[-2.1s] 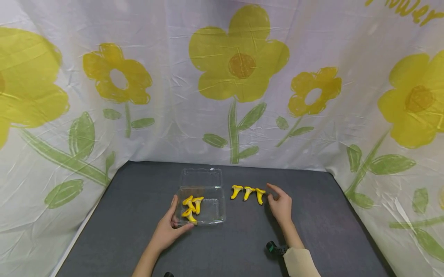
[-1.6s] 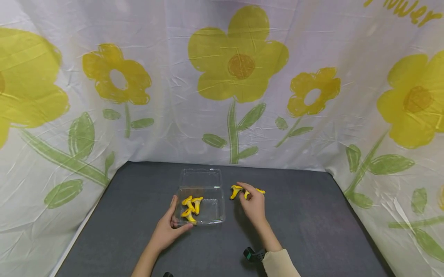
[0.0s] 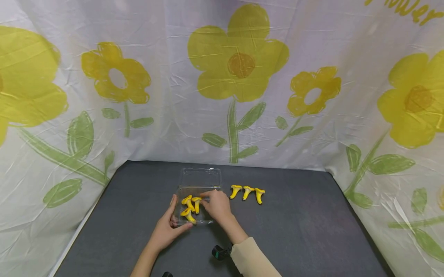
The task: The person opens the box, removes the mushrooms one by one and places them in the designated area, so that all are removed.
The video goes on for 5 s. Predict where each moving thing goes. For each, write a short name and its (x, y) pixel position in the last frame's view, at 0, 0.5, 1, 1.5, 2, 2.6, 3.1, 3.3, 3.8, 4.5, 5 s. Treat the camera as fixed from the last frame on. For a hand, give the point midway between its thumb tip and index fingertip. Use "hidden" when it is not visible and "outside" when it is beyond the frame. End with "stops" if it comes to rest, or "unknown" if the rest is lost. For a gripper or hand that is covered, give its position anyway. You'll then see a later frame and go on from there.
yellow chanterelle mushroom: (197, 204) (197, 204) (197, 203) (196, 202) (202, 198) (223, 194) (239, 199) (238, 203) (233, 206) stops
right hand: (196, 198) (196, 198) (196, 198) (195, 196) (201, 193) (223, 190) (237, 196) (237, 200) stops

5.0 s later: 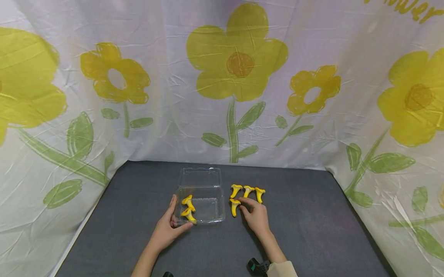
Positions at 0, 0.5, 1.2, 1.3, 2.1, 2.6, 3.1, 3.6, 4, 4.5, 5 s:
yellow chanterelle mushroom: (189, 202) (189, 202) (189, 202) (189, 202) (189, 202) (187, 204) (187, 203) (187, 201) (190, 200) (205, 200) (227, 200)
right hand: (235, 202) (231, 195) (202, 188) (200, 188) (187, 195) (186, 198) (186, 198) (186, 196) (190, 195) (205, 196) (228, 196)

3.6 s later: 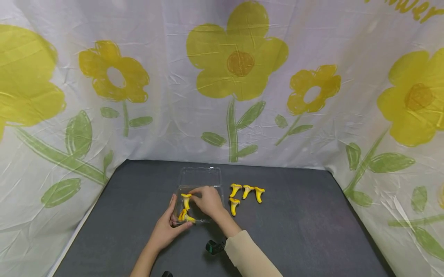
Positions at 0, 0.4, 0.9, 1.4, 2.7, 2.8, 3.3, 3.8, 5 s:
yellow chanterelle mushroom: (186, 200) (189, 199) (205, 199) (227, 199) (246, 207) stops
right hand: (185, 195) (189, 194) (204, 195) (228, 196) (245, 203) (245, 203) (246, 204) (249, 202) (197, 192)

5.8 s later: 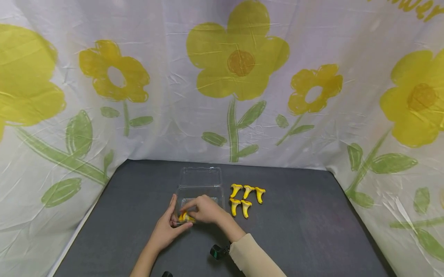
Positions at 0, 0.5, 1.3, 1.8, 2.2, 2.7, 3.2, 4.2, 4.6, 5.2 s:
yellow chanterelle mushroom: (186, 218) (187, 217) (188, 214) (190, 207) (199, 204) (216, 205) (234, 204) (257, 210) stops
right hand: (180, 211) (181, 211) (182, 208) (186, 200) (196, 198) (214, 199) (233, 198) (256, 204) stops

